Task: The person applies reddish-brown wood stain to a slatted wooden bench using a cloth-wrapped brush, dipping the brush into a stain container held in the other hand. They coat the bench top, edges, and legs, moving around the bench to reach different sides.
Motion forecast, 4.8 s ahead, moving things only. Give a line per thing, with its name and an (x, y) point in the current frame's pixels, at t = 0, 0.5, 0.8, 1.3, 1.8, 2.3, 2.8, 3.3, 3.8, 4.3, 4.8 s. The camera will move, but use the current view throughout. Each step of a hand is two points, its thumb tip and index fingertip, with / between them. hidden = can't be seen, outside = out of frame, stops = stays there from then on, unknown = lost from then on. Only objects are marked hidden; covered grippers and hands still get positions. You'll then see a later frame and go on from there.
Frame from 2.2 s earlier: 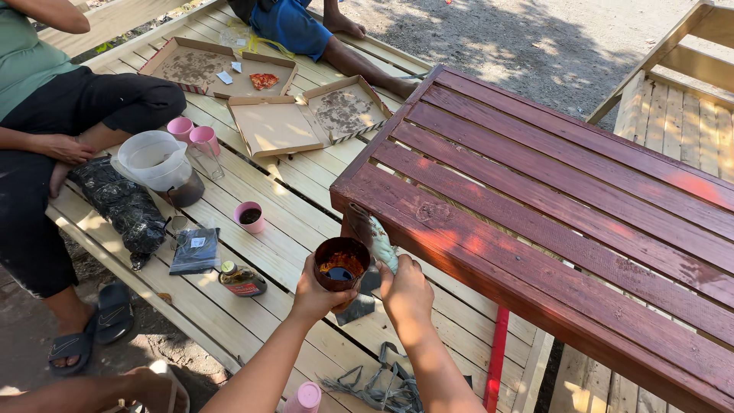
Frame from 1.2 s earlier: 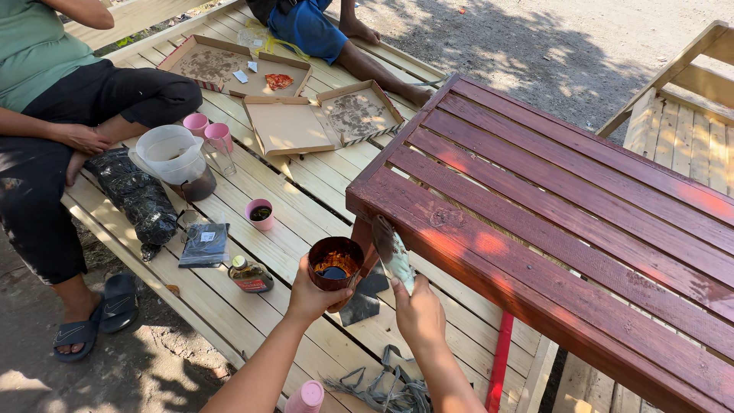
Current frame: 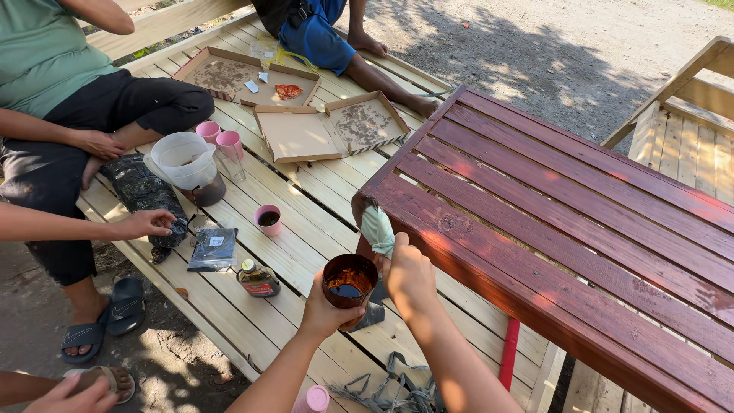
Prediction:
round stain container: (350, 282) (365, 286) (378, 294) (358, 304) (349, 301) (413, 314) (453, 331) (435, 322) (484, 338) (501, 358) (485, 347)
cloth-wrapped brush: (375, 227) (423, 262) (477, 305) (416, 261) (376, 234) (475, 310) (518, 346) (461, 286) (580, 375) outside (581, 364)
left hand: (370, 307)/(338, 261) (384, 313)/(354, 264) (394, 323)/(366, 272) (376, 333)/(349, 285) (370, 327)/(344, 280) (431, 347)/(407, 288) (471, 369)/(451, 304) (457, 357)/(436, 294) (496, 376)/(483, 313) (509, 398)/(501, 334) (493, 387)/(484, 323)
right hand: (381, 258)/(399, 251) (426, 300)/(445, 291) (473, 343)/(497, 332) (423, 292)/(439, 290) (380, 259)/(397, 255) (478, 346)/(494, 343) (523, 387)/(535, 385) (465, 320)/(478, 321) outside outside (580, 408)/(593, 410)

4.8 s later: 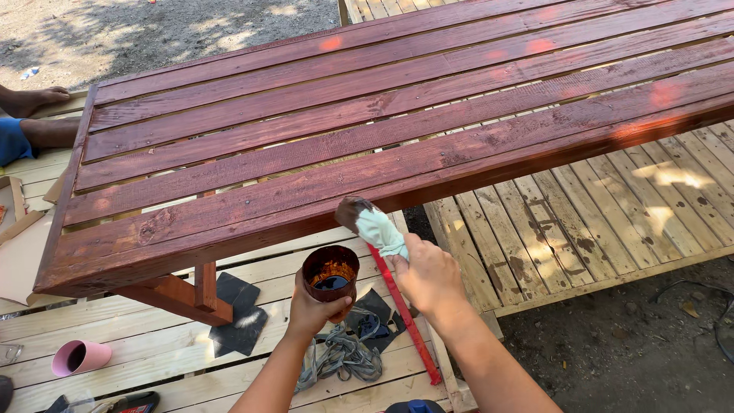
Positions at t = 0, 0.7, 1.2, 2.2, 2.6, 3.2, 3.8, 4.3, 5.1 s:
round stain container: (330, 275) (317, 282) (341, 283) (433, 243) (431, 241) (472, 227) (493, 226) (507, 228) (554, 222)
cloth-wrapped brush: (375, 228) (388, 231) (364, 241) (467, 212) (444, 211) (556, 186) (598, 185) (587, 175) (696, 151)
left hand: (354, 297)/(319, 258) (340, 304)/(308, 266) (363, 307)/(335, 268) (460, 258)/(429, 223) (460, 254)/(426, 221) (498, 249)/(459, 213) (516, 249)/(479, 209) (529, 253)/(494, 212) (583, 243)/(535, 210)
right hand: (395, 258)/(406, 248) (399, 259)/(413, 257) (382, 266)/(392, 258) (488, 242)/(499, 235) (465, 237)/(475, 229) (574, 212)/(584, 206) (616, 213)/(626, 209) (606, 196)/(608, 191) (714, 181)/(723, 177)

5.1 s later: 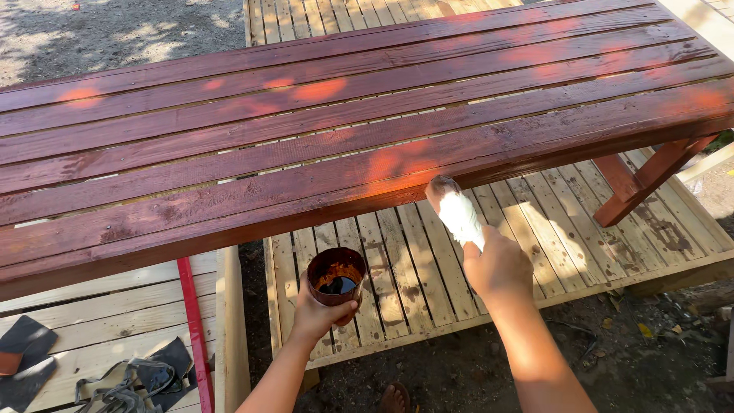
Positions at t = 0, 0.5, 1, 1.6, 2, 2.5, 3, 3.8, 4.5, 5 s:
round stain container: (336, 278) (297, 294) (317, 273) (337, 263) (363, 267) (411, 249) (446, 243) (432, 240) (432, 244) (419, 249)
cloth-wrapped brush: (458, 213) (293, 249) (361, 234) (457, 220) (388, 228) (492, 198) (580, 184) (497, 202) (512, 200) (433, 207)
left hand: (358, 301)/(324, 263) (324, 315)/(290, 277) (337, 298)/(305, 259) (354, 289)/(325, 245) (378, 293)/(355, 248) (432, 274)/(399, 235) (470, 266)/(432, 228) (456, 263)/(426, 226) (452, 268)/(418, 229) (445, 265)/(412, 229)
right hand: (468, 246)/(481, 240) (320, 275)/(329, 262) (379, 260)/(389, 249) (464, 248)/(478, 239) (404, 257)/(415, 249) (508, 223)/(516, 217) (591, 207)/(603, 209) (516, 224)/(522, 216) (524, 229)/(531, 218) (458, 233)/(462, 224)

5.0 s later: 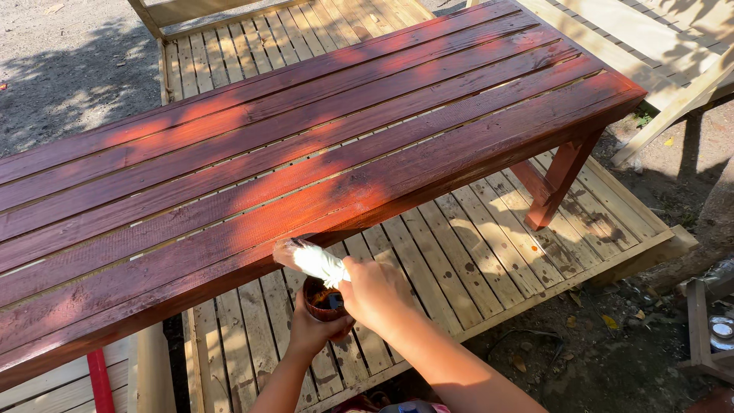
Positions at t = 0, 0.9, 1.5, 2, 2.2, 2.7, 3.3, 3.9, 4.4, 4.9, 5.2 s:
round stain container: (326, 301) (357, 282) (407, 257) (417, 266) (416, 266) (419, 262) (423, 254) (440, 247) (496, 228) (496, 220) (492, 230)
cloth-wrapped brush: (315, 262) (382, 243) (516, 185) (440, 229) (455, 212) (511, 200) (488, 188) (593, 151) (523, 182) (600, 155) (534, 190)
left hand: (352, 315)/(320, 279) (377, 306)/(347, 266) (432, 277)/(395, 244) (440, 287)/(407, 251) (437, 289)/(405, 253) (439, 286)/(406, 254) (442, 276)/(408, 242) (460, 270)/(426, 236) (518, 248)/(485, 217) (519, 243)/(482, 211) (513, 253)/(479, 222)
right hand: (345, 285)/(352, 273) (407, 263)/(411, 247) (533, 203)/(540, 193) (461, 247)/(468, 239) (475, 229)/(480, 222) (530, 224)/(537, 218) (508, 208)/(518, 201) (605, 173)/(613, 165) (548, 203)/(550, 195) (617, 175)/(625, 160) (559, 209)/(560, 201)

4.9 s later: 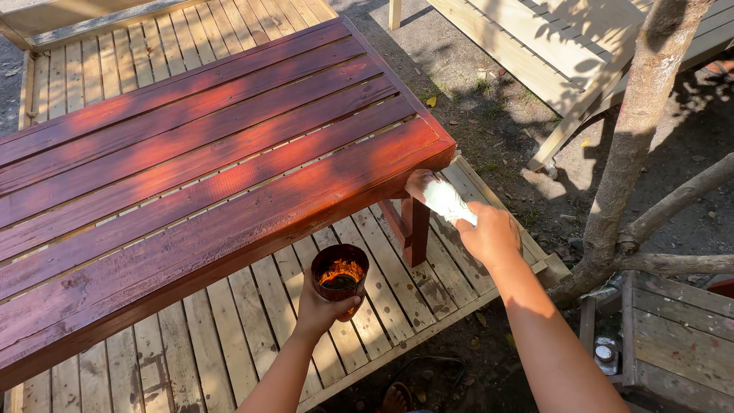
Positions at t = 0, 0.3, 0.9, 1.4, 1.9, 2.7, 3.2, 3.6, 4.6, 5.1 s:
round stain container: (339, 273) (334, 285) (360, 259) (381, 250) (367, 254) (375, 250) (377, 253) (386, 250) (453, 215) (446, 214)
cloth-wrapped brush: (442, 198) (355, 250) (431, 197) (456, 193) (404, 198) (402, 192) (403, 202) (460, 172) (471, 149) (468, 153)
left hand: (358, 300)/(329, 262) (350, 313)/(325, 274) (377, 286)/(348, 248) (402, 274)/(368, 240) (390, 276)/(355, 244) (397, 275)/(363, 240) (401, 275)/(364, 240) (406, 277)/(374, 241) (478, 234)/(439, 206) (473, 230)/(430, 206)
right hand: (455, 222)/(467, 203) (379, 272)/(383, 261) (452, 216)/(455, 199) (479, 216)/(484, 195) (432, 219)/(435, 207) (429, 212)/(431, 198) (431, 227)/(434, 212) (477, 196)/(485, 184) (492, 166)/(492, 157) (493, 166)/(491, 160)

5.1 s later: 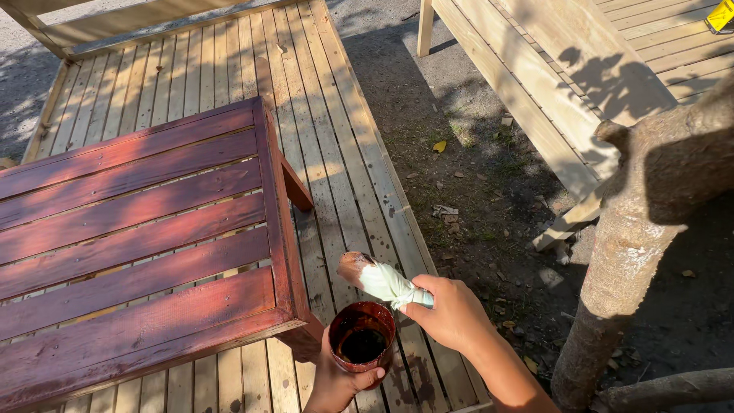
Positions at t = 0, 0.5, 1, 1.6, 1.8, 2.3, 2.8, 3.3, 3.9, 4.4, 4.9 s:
round stain container: (361, 337) (354, 354) (357, 358) (362, 353) (351, 365) outside outside outside outside outside outside
cloth-wrapped brush: (384, 282) (396, 291) (406, 325) (387, 349) (362, 381) outside outside outside (276, 406) outside outside
left hand: (381, 371)/(350, 319) (376, 387)/(342, 333) (379, 389)/(347, 334) (377, 392)/(349, 323) outside/(337, 336) outside/(330, 402) outside outside outside/(241, 396) outside outside
right hand: (406, 310)/(414, 294) (419, 318)/(424, 303) (437, 349)/(436, 328) (424, 369)/(423, 348) (399, 394)/(396, 374) outside outside outside (309, 403)/(298, 378) outside outside

